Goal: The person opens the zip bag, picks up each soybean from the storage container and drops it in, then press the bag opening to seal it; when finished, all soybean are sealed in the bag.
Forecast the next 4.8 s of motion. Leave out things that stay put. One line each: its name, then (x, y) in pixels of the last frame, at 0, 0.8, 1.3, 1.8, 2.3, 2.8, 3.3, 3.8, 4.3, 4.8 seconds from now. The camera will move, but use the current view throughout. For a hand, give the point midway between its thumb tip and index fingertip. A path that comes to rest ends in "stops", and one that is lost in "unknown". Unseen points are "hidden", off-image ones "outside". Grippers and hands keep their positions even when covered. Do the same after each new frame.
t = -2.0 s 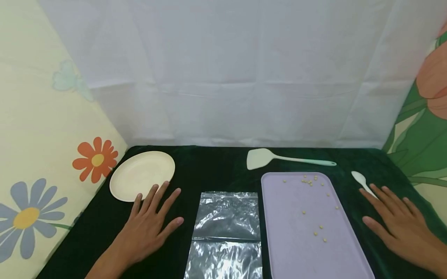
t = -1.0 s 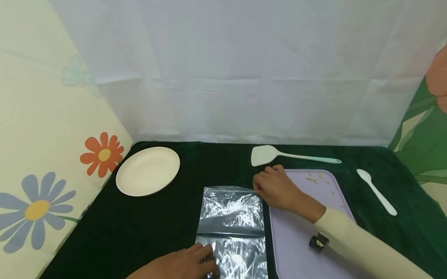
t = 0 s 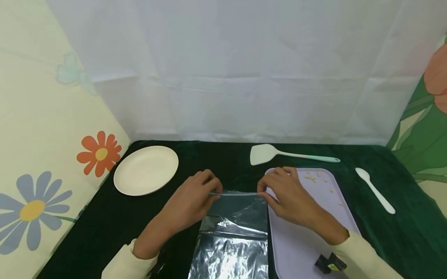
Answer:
left hand: (206, 195) (213, 204) (211, 214) (211, 235) (209, 220) (205, 227) (213, 208) (205, 205) (203, 210) (203, 213)
right hand: (244, 193) (222, 198) (224, 194) (229, 186) (229, 203) (243, 194) (240, 206) (240, 210) (262, 184) (293, 202)

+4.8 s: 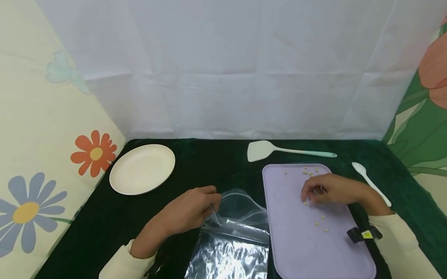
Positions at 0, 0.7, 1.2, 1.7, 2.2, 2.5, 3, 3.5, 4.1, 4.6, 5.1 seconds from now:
yellow soybean: (305, 203) (292, 202) (254, 200) hidden hidden hidden hidden hidden hidden hidden hidden
yellow soybean: (329, 186) (329, 186) (329, 186) (329, 185) (329, 185) (329, 184) (289, 182) (254, 202) (233, 217) hidden hidden
yellow soybean: (338, 198) (338, 198) (338, 198) (338, 198) (338, 198) (338, 198) (338, 198) (338, 198) (338, 199) (338, 199) (308, 198)
right hand: (291, 198) (276, 199) (241, 197) (266, 179) (315, 182) (314, 183) (275, 182) (242, 201) (269, 189) (323, 196) unknown

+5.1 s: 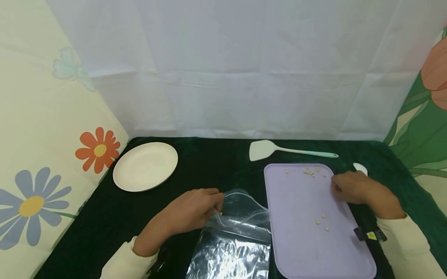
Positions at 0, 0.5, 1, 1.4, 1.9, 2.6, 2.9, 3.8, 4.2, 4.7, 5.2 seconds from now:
yellow soybean: (308, 197) (266, 195) (225, 213) stops
yellow soybean: (323, 216) (323, 216) (323, 216) (323, 216) (324, 217) (288, 192) (261, 198) (228, 214) stops

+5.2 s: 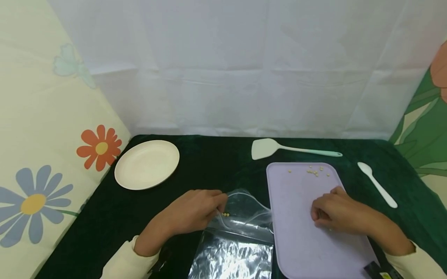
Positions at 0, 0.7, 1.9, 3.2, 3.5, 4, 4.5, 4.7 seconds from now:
yellow soybean: (315, 222) (283, 200) (230, 216) stops
yellow soybean: (330, 229) (330, 229) (330, 230) (270, 198) (253, 204) (233, 217) stops
right hand: (300, 220) (270, 200) (314, 226) (257, 198) (241, 202) (288, 169) (311, 173) (310, 172)

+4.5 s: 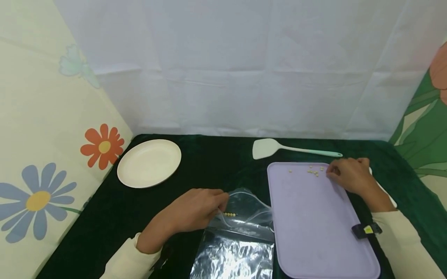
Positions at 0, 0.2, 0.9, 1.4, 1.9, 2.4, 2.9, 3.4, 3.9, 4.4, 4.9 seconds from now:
yellow soybean: (328, 174) (327, 175) (266, 193) (258, 202) (237, 216) stops
yellow soybean: (317, 175) (317, 175) (317, 175) (317, 175) (316, 174) (316, 174) (316, 174) (305, 169) (260, 201) (241, 217) (241, 217)
right hand: (312, 173) (310, 172) (254, 190) (245, 199) (284, 165) (301, 170) (304, 172) (290, 169) (248, 198) (254, 187) (301, 165)

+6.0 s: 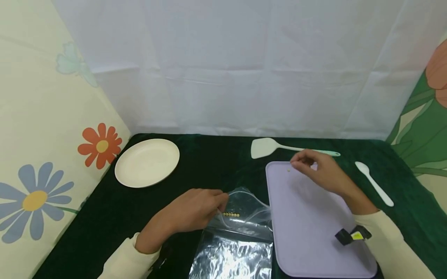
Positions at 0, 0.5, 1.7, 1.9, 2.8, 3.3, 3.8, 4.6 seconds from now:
yellow soybean: (292, 163) (256, 199) (241, 216) (241, 216) (241, 216) (241, 216) hidden hidden
yellow soybean: (319, 169) (319, 169) (319, 168) (320, 168) (259, 197) (245, 214) stops
right hand: (277, 164) (243, 197) (304, 168) (304, 168) (246, 196) (246, 193) (295, 155) (305, 164)

